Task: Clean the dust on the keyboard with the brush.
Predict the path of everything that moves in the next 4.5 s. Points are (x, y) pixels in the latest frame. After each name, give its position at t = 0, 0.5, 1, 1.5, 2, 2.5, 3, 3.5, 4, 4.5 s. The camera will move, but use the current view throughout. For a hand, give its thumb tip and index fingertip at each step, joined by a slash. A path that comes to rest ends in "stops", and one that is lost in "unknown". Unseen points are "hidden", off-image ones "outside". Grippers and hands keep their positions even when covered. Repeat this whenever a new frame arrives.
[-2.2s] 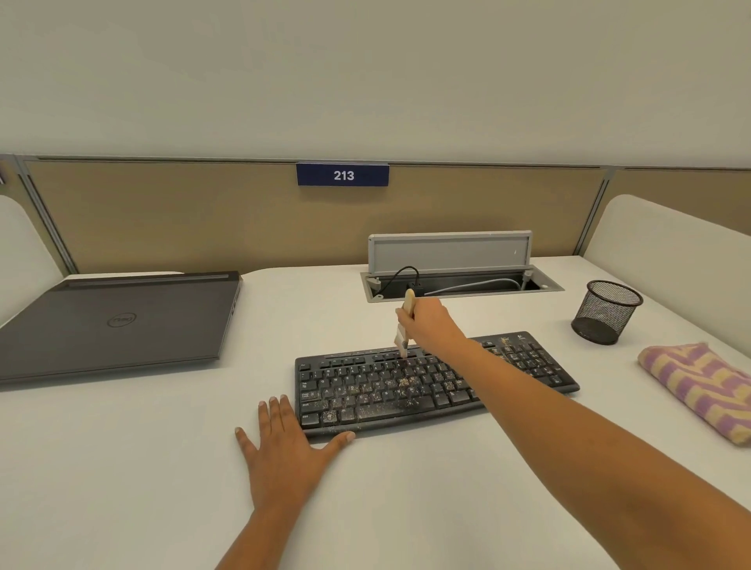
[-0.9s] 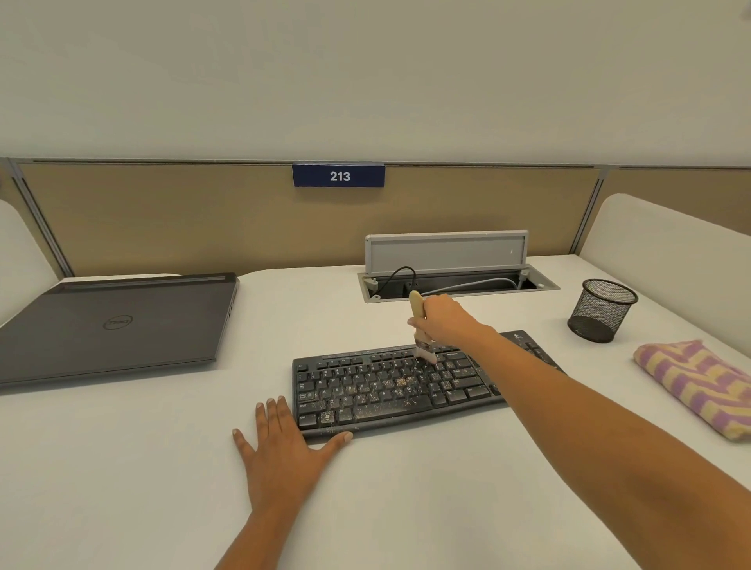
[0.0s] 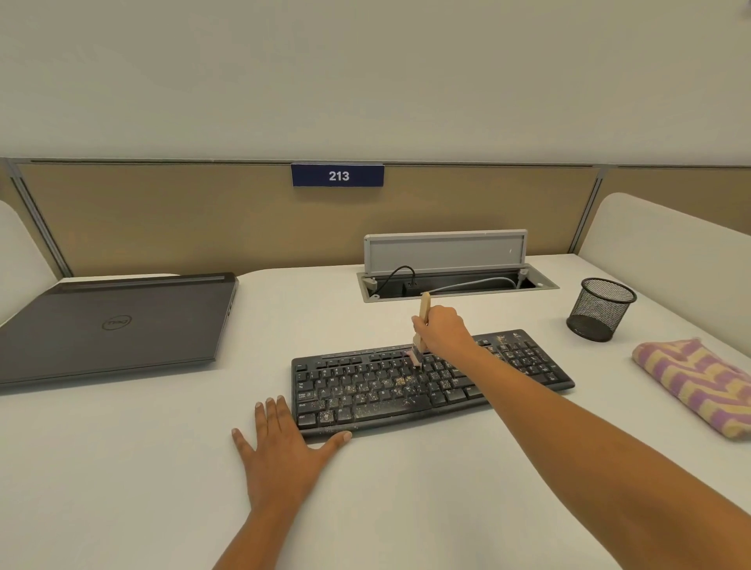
small wooden-handled paintbrush: (420, 330) (397, 339) (436, 332) (423, 333) (430, 329) (413, 327) (447, 333) (441, 331) (442, 326) (452, 322)
right hand: (416, 313)/(423, 327) (394, 336)/(393, 333) (425, 324)/(440, 331) (418, 319)/(427, 333) (425, 316)/(431, 331) (409, 317)/(409, 325) (436, 322)/(447, 334) (438, 314)/(443, 332) (438, 313)/(442, 332) (447, 310)/(451, 326)

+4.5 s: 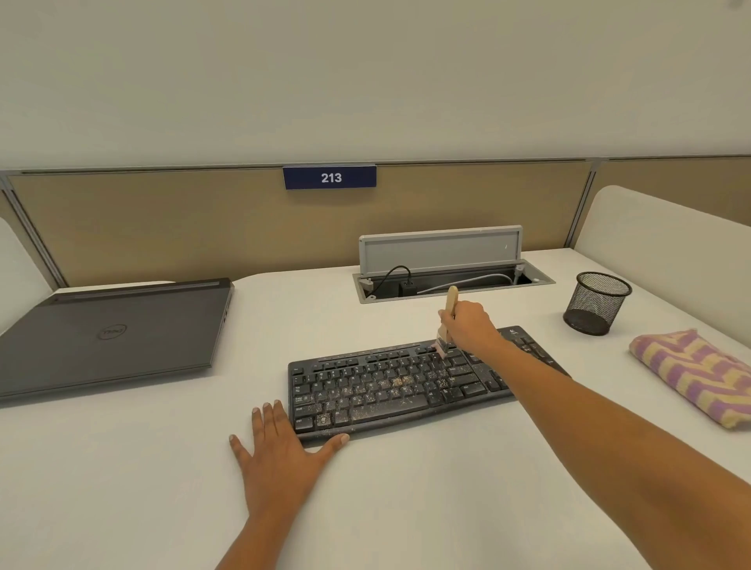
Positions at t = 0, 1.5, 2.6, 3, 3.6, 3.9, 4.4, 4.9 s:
small wooden-handled paintbrush: (447, 321) (456, 332) (466, 322) (455, 320) (301, 351) (297, 366) (333, 349) (312, 361)
left hand: (343, 429)/(273, 400) (343, 429)/(273, 399) (342, 430)/(272, 400) (343, 429)/(273, 400) (331, 433)/(271, 403) stops
right hand: (441, 309)/(446, 325) (449, 331)/(453, 327) (464, 306)/(470, 318) (447, 306)/(456, 318) (291, 349)/(294, 344) (286, 367)/(296, 361) (319, 344)/(334, 343) (313, 352)/(317, 363)

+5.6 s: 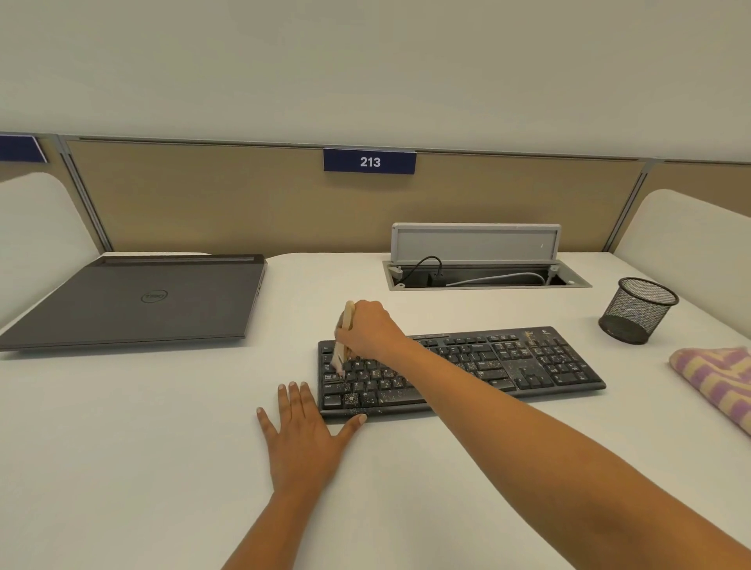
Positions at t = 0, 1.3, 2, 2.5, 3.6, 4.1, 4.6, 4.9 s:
small wooden-handled paintbrush: (343, 337) (355, 337) (358, 339) (341, 345) (370, 336) (369, 322) (366, 334) (333, 337)
right hand: (339, 329)/(345, 325) (353, 329)/(357, 327) (356, 332)/(361, 326) (338, 346)/(337, 341) (372, 320)/(374, 337) (370, 303)/(370, 320) (361, 320)/(367, 326) (327, 334)/(326, 331)

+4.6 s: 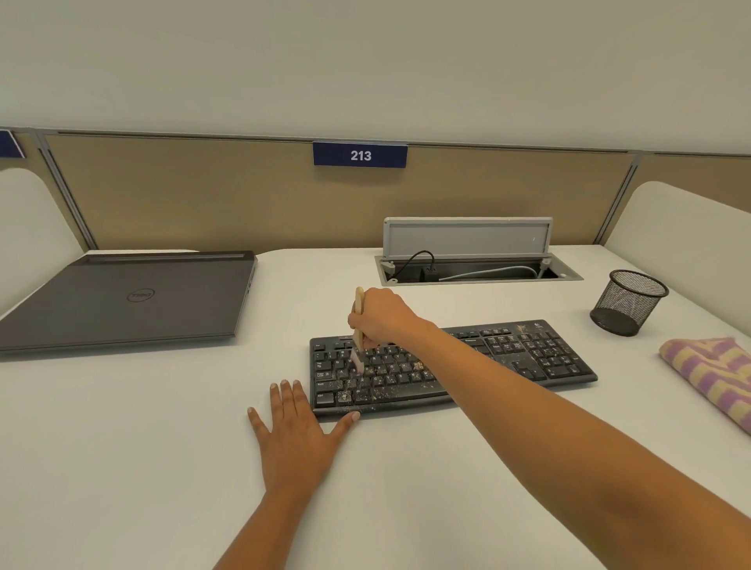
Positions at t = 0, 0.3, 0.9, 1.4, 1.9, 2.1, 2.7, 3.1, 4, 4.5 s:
small wooden-handled paintbrush: (358, 330) (324, 335) (379, 335) (379, 317) (375, 330) (371, 319) (337, 330) (353, 341) (388, 323) (388, 320)
right hand: (353, 316)/(359, 323) (318, 331)/(318, 328) (370, 333)/(381, 321) (375, 300)/(381, 309) (374, 308)/(380, 319) (373, 301)/(376, 319) (336, 320)/(332, 320) (348, 337)/(346, 336) (387, 301)/(391, 324) (386, 298)/(390, 318)

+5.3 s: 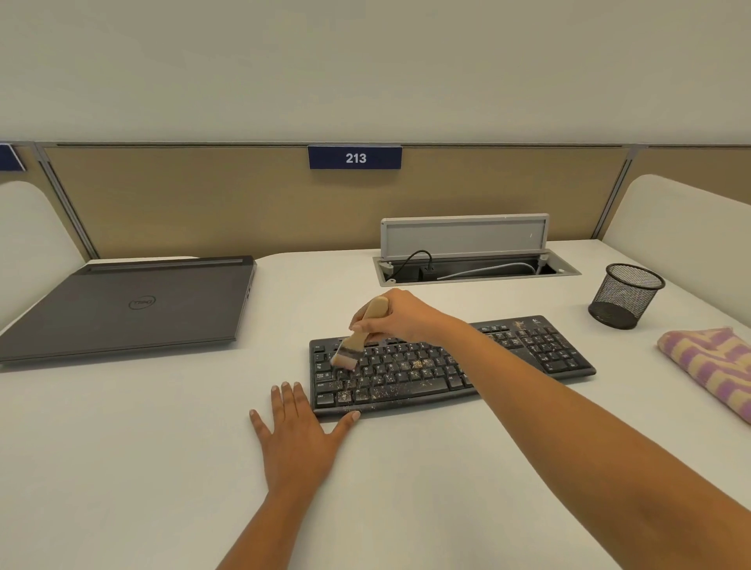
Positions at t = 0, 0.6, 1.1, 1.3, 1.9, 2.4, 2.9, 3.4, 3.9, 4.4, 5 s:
small wooden-handled paintbrush: (360, 334) (405, 332) (398, 326) (398, 332) (394, 330) (379, 337) (421, 327) (409, 326) (403, 321) (382, 322) (422, 331)
right hand: (355, 326)/(353, 325) (394, 329)/(400, 328) (397, 305)/(403, 320) (394, 311)/(396, 320) (388, 312)/(392, 320) (374, 334)/(373, 332) (412, 323)/(419, 316) (408, 303)/(412, 320) (401, 297)/(408, 314) (374, 310)/(376, 310) (413, 330)/(415, 327)

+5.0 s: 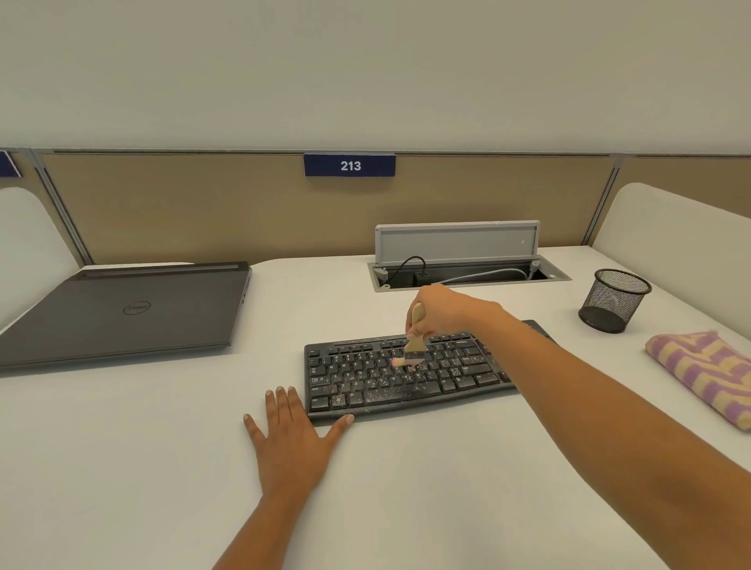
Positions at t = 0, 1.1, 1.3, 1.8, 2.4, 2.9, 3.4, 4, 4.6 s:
small wooden-handled paintbrush: (415, 335) (412, 319) (413, 328) (402, 324) (400, 322) (402, 330) (409, 335) (422, 318) (421, 317)
right hand: (406, 334)/(408, 331) (415, 294)/(417, 310) (414, 308)/(415, 321) (402, 302)/(408, 321) (404, 297)/(408, 310) (388, 308)/(399, 312) (407, 332)/(405, 330) (423, 291)/(427, 307) (421, 288)/(423, 304)

